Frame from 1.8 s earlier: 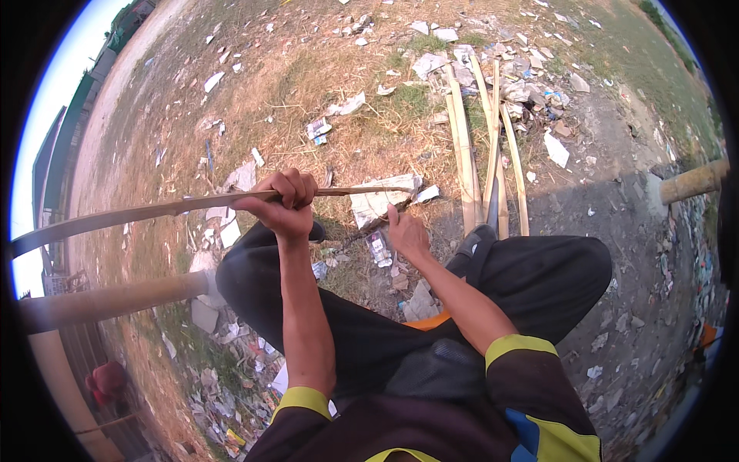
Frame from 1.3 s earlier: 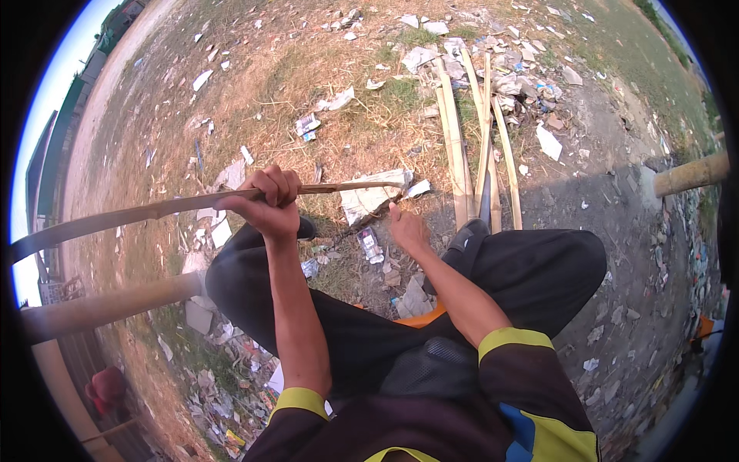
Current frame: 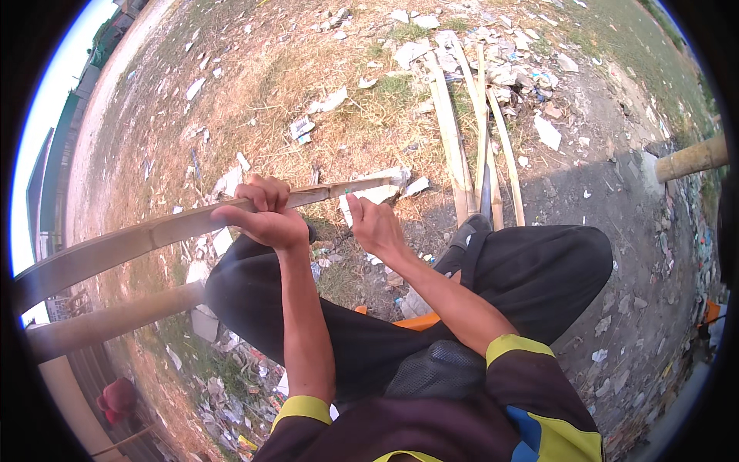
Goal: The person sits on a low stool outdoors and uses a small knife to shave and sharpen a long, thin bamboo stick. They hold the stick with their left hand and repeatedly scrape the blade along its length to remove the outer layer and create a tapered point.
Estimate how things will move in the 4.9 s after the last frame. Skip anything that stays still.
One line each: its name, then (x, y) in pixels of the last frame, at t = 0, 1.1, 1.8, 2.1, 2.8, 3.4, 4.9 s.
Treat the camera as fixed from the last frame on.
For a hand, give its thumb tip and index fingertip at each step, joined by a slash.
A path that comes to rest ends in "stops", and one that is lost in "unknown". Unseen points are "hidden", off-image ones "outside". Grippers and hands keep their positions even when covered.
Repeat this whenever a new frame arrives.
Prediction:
small green-handled knife: (349, 194) (369, 194) (381, 191) (383, 184) (388, 186) hidden hidden
right hand: (358, 197)/(365, 216) (376, 197)/(382, 216) (383, 195)/(391, 214) (388, 191)/(396, 204) (392, 190)/(400, 206) (401, 193)/(409, 208) (373, 198)/(378, 228)

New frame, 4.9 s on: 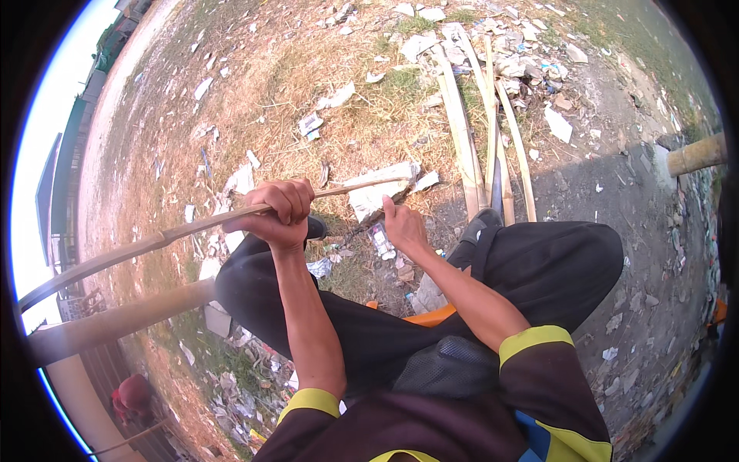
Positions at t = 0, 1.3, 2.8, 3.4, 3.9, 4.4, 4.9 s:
long split bamboo stick: (322, 193) (323, 196) (309, 200) (308, 199) (312, 197) stops
left hand: (215, 232)/(279, 219) (226, 240)/(288, 221) (224, 224)/(270, 210) (220, 222)/(265, 210) (224, 218)/(268, 209) (218, 223)/(264, 212) (219, 219)/(263, 212)
right hand: (381, 194)/(387, 223) (401, 192)/(408, 208) (370, 193)/(383, 212) (371, 193)/(382, 211) (414, 191)/(421, 207) (378, 191)/(390, 208) (382, 189)/(392, 208)

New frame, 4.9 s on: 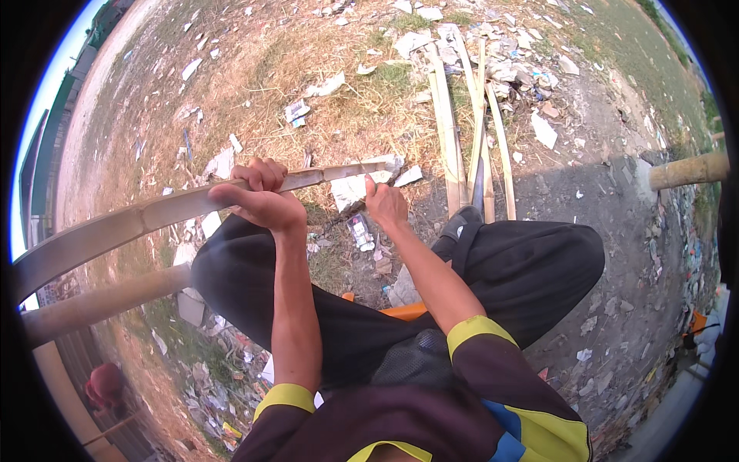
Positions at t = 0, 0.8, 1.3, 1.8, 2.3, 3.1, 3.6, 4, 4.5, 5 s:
small green-handled knife: (366, 174) (400, 184) (373, 166) hidden hidden hidden hidden (349, 169) (347, 180) (375, 188)
left hand: (204, 195)/(249, 192) (202, 192)/(251, 187) (204, 188)/(249, 185) (245, 152)/(279, 163) (264, 143)/(293, 157) (232, 174)/(272, 174) (233, 181)/(269, 181) (219, 181)/(264, 183) (211, 198)/(267, 195) (211, 201)/(268, 196)
right hand: (366, 179)/(374, 200) (400, 184)/(391, 198) (375, 173)/(386, 189) (410, 186)/(415, 195) (392, 168)/(403, 183) (384, 171)/(390, 188) (402, 183)/(417, 187) (353, 173)/(361, 188) (358, 182)/(365, 198) (374, 186)/(383, 202)

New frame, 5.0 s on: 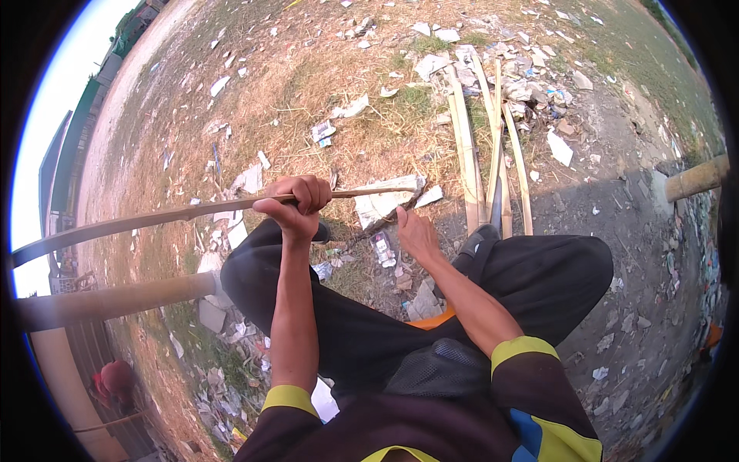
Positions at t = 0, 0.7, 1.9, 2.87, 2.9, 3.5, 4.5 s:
long split bamboo stick: (339, 194) (337, 194) (326, 193) (326, 219) (328, 222) (321, 217) (326, 228)
small green-handled knife: (397, 206) (392, 199) hidden (357, 195) (359, 198) (364, 229) (339, 248)
left hand: (247, 209)/(298, 209) (247, 206)/(296, 207) (245, 193)/(292, 201) (43, 307)/(39, 223) (42, 315)/(34, 243) (166, 325)/(199, 288) (203, 375)/(240, 332)
right hand: (396, 204)/(404, 219) (391, 203)/(398, 217) (427, 222)/(435, 230) (344, 212)/(359, 188) (345, 218)/(358, 193) (374, 245)/(376, 241) (347, 262)/(362, 259)

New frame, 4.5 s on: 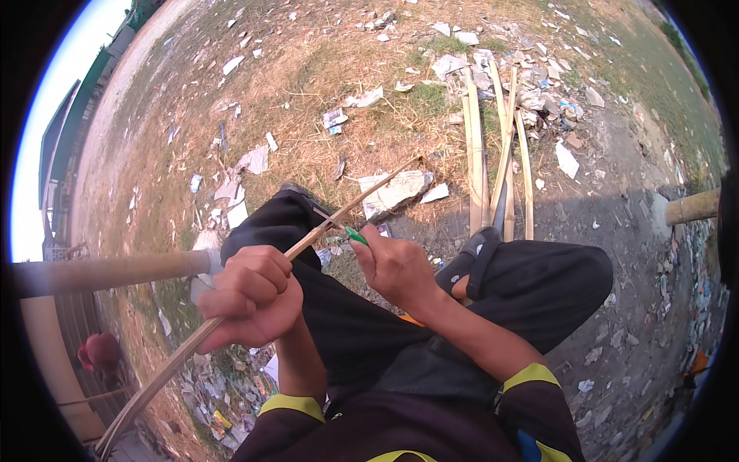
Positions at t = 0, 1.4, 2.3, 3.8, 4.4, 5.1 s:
long split bamboo stick: (348, 207) (365, 205) (359, 196) (361, 190) (367, 203) (369, 203)
small green-handled knife: (350, 232) (365, 227) (438, 199) (388, 184) (434, 178) (374, 212)
left hand: (202, 352)/(246, 308) (208, 359)/(254, 309) (202, 355)/(248, 308) (184, 325)/(224, 278) (206, 335)/(258, 281) (215, 366)/(278, 310)
right hand: (357, 247)/(372, 246) (376, 229)/(388, 231) (438, 198)/(446, 205) (390, 192)/(400, 202) (435, 181)/(441, 194) (384, 219)/(396, 237)

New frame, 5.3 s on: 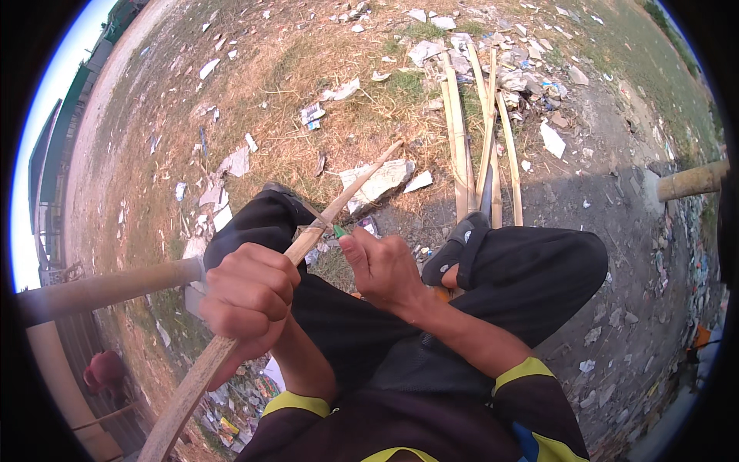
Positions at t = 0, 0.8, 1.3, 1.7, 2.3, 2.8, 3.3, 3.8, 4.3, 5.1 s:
long split bamboo stick: (346, 194) (343, 188) (336, 192) (334, 192) (306, 202) (312, 207) (320, 194) (327, 198) (327, 190) (324, 199)
small green-handled knife: (335, 229) (358, 198) (350, 199) (365, 184) (324, 226) (338, 220) (336, 213) (337, 209) (324, 217) (330, 207)
left hand: (210, 391)/(258, 324) (183, 369)/(233, 309) (186, 371)/(234, 313) (192, 376)/(240, 316) (188, 371)/(235, 311) (199, 375)/(244, 309) (176, 350)/(224, 292) (189, 362)/(234, 302) (173, 335)/(215, 289) (171, 332)/(215, 289)
right hand: (344, 239)/(359, 255) (365, 209)/(374, 229) (365, 199)/(378, 220) (379, 190)/(390, 210) (332, 232)/(348, 252) (342, 228)/(362, 247) (337, 226)/(358, 237) (341, 219)/(356, 233) (327, 227)/(343, 232) (338, 212)/(355, 222)

